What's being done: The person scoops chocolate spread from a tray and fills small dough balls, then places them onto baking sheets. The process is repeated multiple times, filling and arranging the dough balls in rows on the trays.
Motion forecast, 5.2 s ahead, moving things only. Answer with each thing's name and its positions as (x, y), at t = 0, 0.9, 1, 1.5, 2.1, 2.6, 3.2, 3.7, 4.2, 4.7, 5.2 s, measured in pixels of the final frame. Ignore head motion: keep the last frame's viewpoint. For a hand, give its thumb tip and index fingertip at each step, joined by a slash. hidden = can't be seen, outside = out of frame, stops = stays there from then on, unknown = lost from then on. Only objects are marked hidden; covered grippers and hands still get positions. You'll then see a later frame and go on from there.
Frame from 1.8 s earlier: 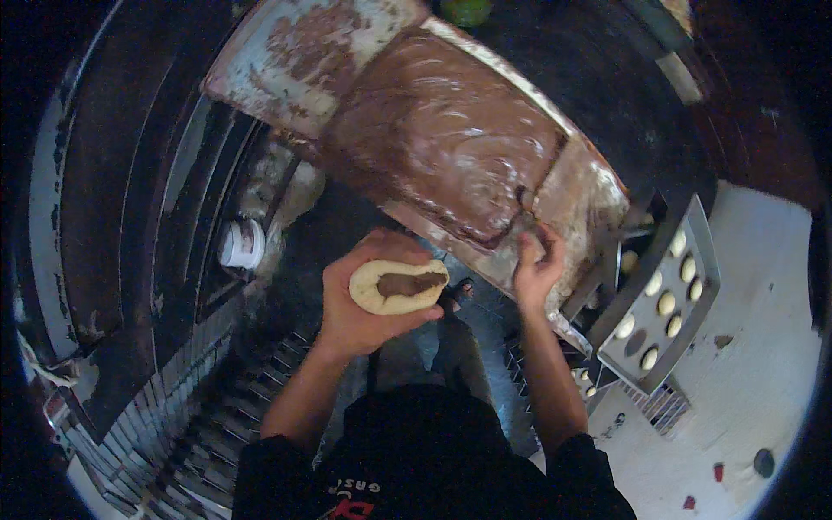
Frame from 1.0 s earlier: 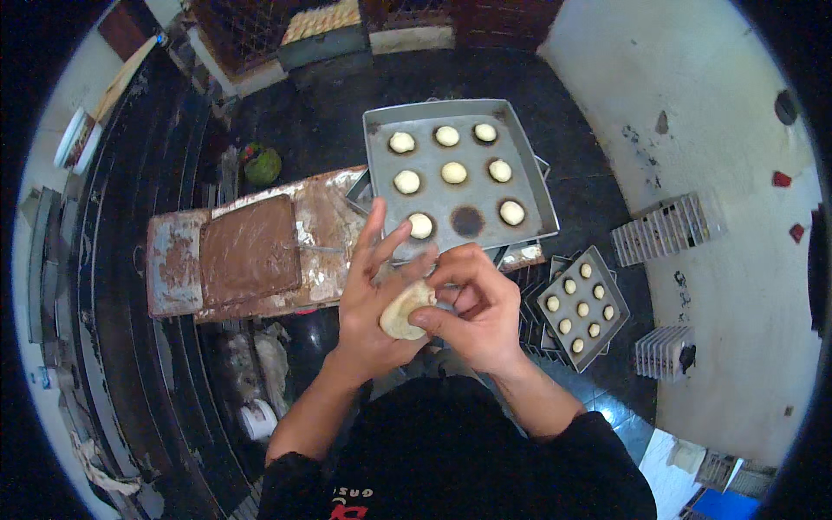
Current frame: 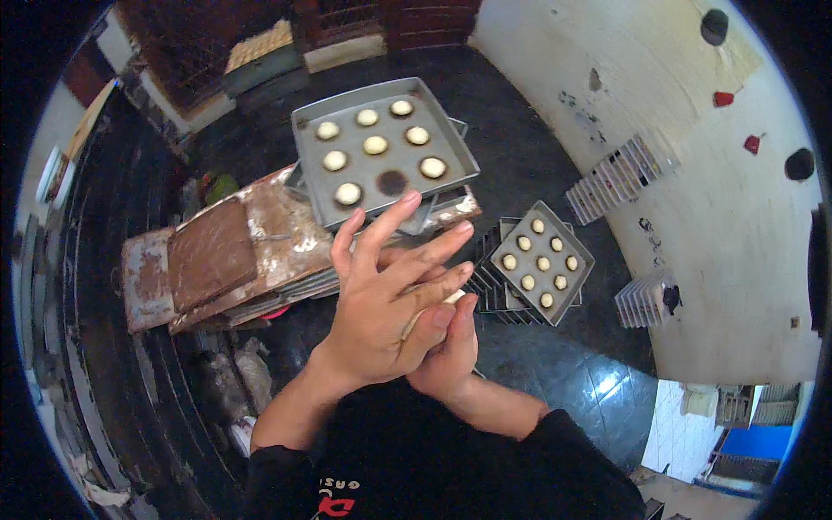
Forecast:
pale dough ball: (435, 309) (577, 229) (545, 223) (389, 180) (384, 183) (392, 190) (389, 183) stops
pale dough ball: (376, 144) (376, 144) (376, 144) (376, 144) (376, 144) (376, 144) (376, 144) (376, 144) (374, 148) (397, 270) (226, 315)
left hand: (460, 320)/(463, 265) (578, 231)/(544, 167) (527, 199)/(490, 171) (391, 234)/(376, 228) (367, 199)/(358, 196) (372, 190)/(377, 196) (363, 199)/(365, 204) (369, 212)/(348, 205) (377, 211)/(363, 197) (395, 260)/(384, 249) (247, 299)/(226, 304)
right hand: (461, 293)/(412, 262) (589, 212)/(567, 212) (555, 200)/(536, 204) (384, 190)/(376, 179) (387, 178)/(374, 162) (407, 201)/(387, 181) (388, 164)/(379, 163) (380, 185)/(369, 170) (380, 150)/(383, 139) (399, 247)/(399, 269) (296, 256)/(299, 240)

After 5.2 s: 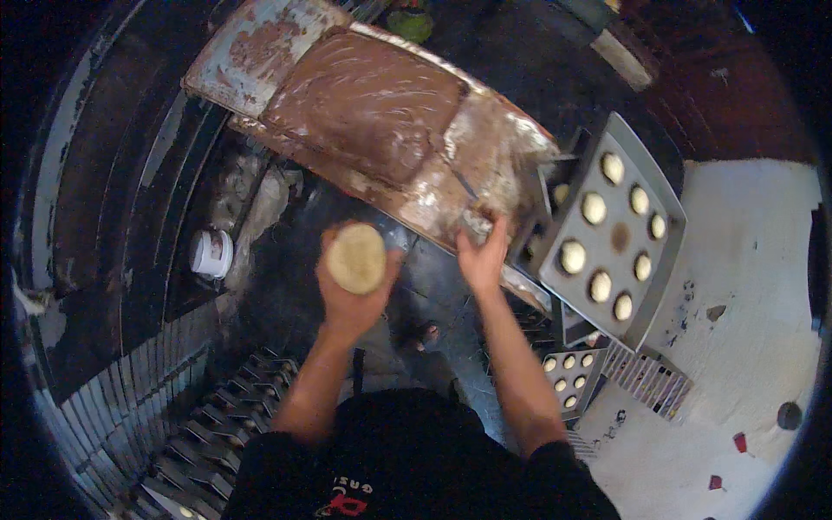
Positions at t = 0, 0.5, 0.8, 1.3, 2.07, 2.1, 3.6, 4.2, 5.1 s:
metal spoon: (458, 175) (398, 121) (382, 144) (343, 91) (387, 73) (396, 67) (440, 159) (450, 152) (403, 186)
pale dough ball: (356, 257) (258, 181) (253, 186) (254, 199) (260, 187) (264, 186) (266, 175) (281, 179) (257, 182)
left hand: (397, 254)/(362, 230) (292, 193)/(279, 168) (286, 191)/(269, 172) (285, 210)/(270, 179) (294, 200)/(279, 170) (297, 199)/(282, 169) (305, 191)/(286, 163) (319, 199)/(302, 167) (295, 201)/(277, 172)
right hand: (465, 224)/(485, 214) (425, 136)/(409, 113) (401, 166)/(389, 145) (366, 106)/(356, 96) (405, 104)/(398, 89) (409, 92)/(403, 79) (459, 179)/(450, 162) (466, 172)/(458, 155) (426, 210)/(412, 190)

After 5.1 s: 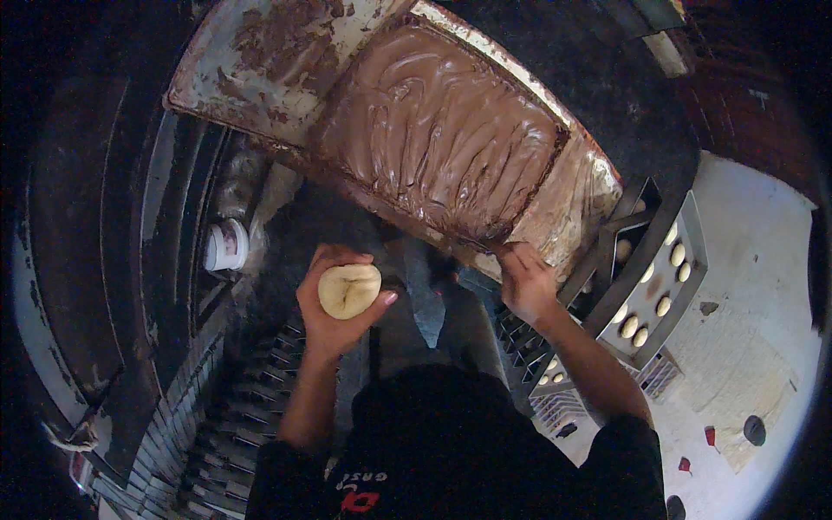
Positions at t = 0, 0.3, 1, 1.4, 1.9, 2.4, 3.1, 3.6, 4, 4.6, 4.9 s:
metal spoon: (489, 246) (501, 247) (532, 381) (526, 310) (535, 200) (540, 222) stops
pale dough ball: (348, 290) (374, 293) (466, 302) (438, 301) (396, 282) (555, 346) (606, 430) (557, 489) (551, 499) (604, 498) (613, 477)
left hand: (392, 297)/(363, 261) (415, 298)/(388, 264) (506, 326)/(495, 280) (466, 324)/(462, 274) (429, 299)/(415, 255) (570, 350)/(581, 326) (604, 423)/(637, 410) (560, 476)/(590, 477) (566, 509)/(565, 500) (596, 502)/(612, 494) (601, 481)/(613, 482)
right hand: (506, 269)/(498, 253) (519, 272)/(508, 259) (563, 364)/(560, 357) (544, 310)/(550, 313) (538, 216)/(541, 215) (586, 370)/(596, 362) (605, 439)/(614, 442) (565, 499)/(574, 498) (556, 505)/(572, 478) (612, 500)/(617, 495) (624, 477)/(626, 473)

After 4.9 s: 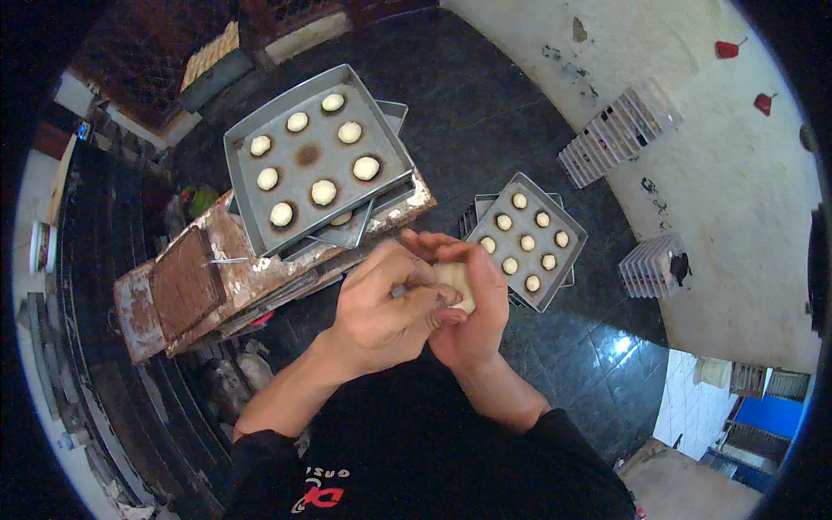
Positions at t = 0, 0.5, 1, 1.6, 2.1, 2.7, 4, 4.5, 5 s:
pale dough ball: (324, 192) (324, 192) (324, 192) (324, 192) (324, 192) (324, 192) (546, 279) (545, 274) (534, 271)
pale dough ball: (452, 286) (416, 236) (332, 157) (309, 163) (311, 161) (314, 159) (542, 247) (541, 242) (529, 239)
square metal baking tray: (312, 159) (312, 159) (312, 159) (312, 159) (312, 159) (300, 152) (537, 244) (537, 239) (525, 250)
left hand: (445, 318)/(455, 293) (410, 226)/(410, 178) (301, 214)/(290, 202) (291, 194)/(287, 187) (279, 180)/(269, 175) (257, 219)/(233, 211) (504, 300)/(490, 291) (508, 306)/(497, 296) (432, 324)/(423, 320)
right hand: (484, 254)/(443, 251) (440, 197)/(411, 208) (314, 153)/(317, 153) (304, 164)/(303, 147) (296, 157)/(298, 147) (359, 123)/(365, 103) (595, 264)/(602, 270) (593, 260)/(601, 261) (442, 294)/(440, 280)

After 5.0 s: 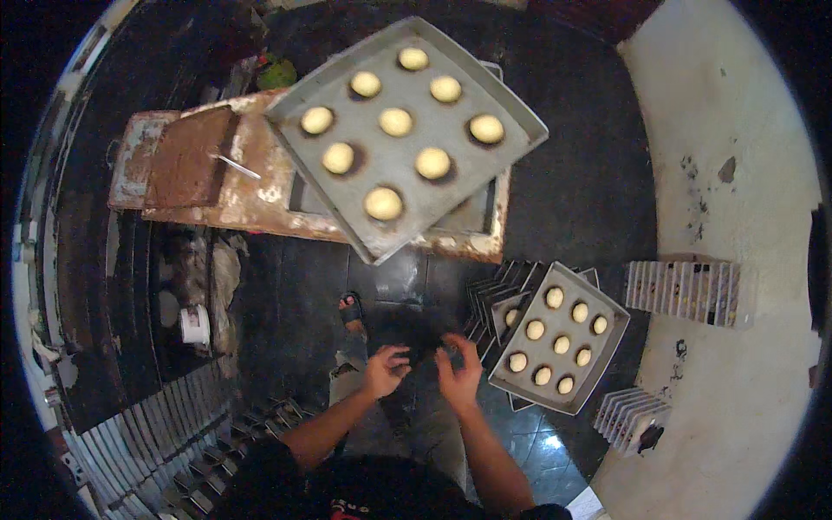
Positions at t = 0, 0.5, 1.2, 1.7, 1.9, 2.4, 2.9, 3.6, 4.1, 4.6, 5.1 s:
metal spoon: (233, 164) (233, 164) (233, 164) (210, 194) (200, 195) (173, 206) (215, 181) (245, 159) stops
pale dough ball: (382, 203) (387, 213) (224, 256) (161, 258) (157, 249) (162, 244) (147, 219) (153, 189) (110, 246) (90, 311) (114, 422)
left hand: (411, 363)/(407, 351) (299, 253)/(298, 233) (216, 257)/(209, 238) (165, 249)/(155, 235) (160, 242)/(154, 228) (166, 237)/(159, 226) (149, 218)/(147, 204) (172, 192)/(161, 156) (133, 255)/(109, 201) (102, 310)/(96, 299) (131, 453)/(139, 445)
right hand: (441, 353)/(450, 338) (374, 210)/(386, 203) (222, 212)/(238, 198) (222, 192)/(219, 186) (214, 191)/(206, 189) (180, 206)/(180, 203) (222, 179)/(216, 174) (146, 216)/(137, 194) (106, 252)/(101, 247) (93, 317)/(83, 309) (138, 459)/(130, 374)

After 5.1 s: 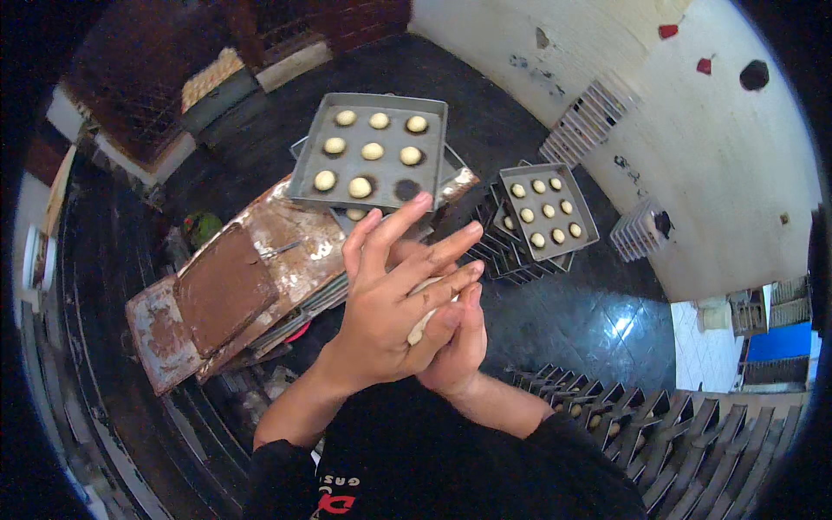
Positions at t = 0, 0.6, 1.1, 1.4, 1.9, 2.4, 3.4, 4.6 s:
metal spoon: (281, 251) (281, 251) (281, 251) (281, 251) (281, 251) (281, 251) (281, 251) (224, 318)
pale dough ball: (426, 316) (560, 277) (468, 238) (428, 194) hidden hidden (399, 191) (399, 191)
pale dough ball: (360, 187) (360, 187) (360, 187) (360, 187) (360, 187) (360, 187) (323, 325) (264, 346)
left hand: (462, 317)/(469, 269) (564, 304)/(560, 216) (440, 227)/(441, 218) (373, 241)/(374, 239) (365, 239)/(365, 234) (353, 240)/(352, 232) (320, 304)/(293, 301) (252, 332)/(234, 328)
right hand: (477, 283)/(418, 251) (581, 259)/(557, 264) (483, 219)/(465, 217) (417, 189)/(420, 188) (389, 184)/(401, 156) (379, 193)/(382, 174) (310, 266)/(311, 253) (240, 303)/(234, 304)

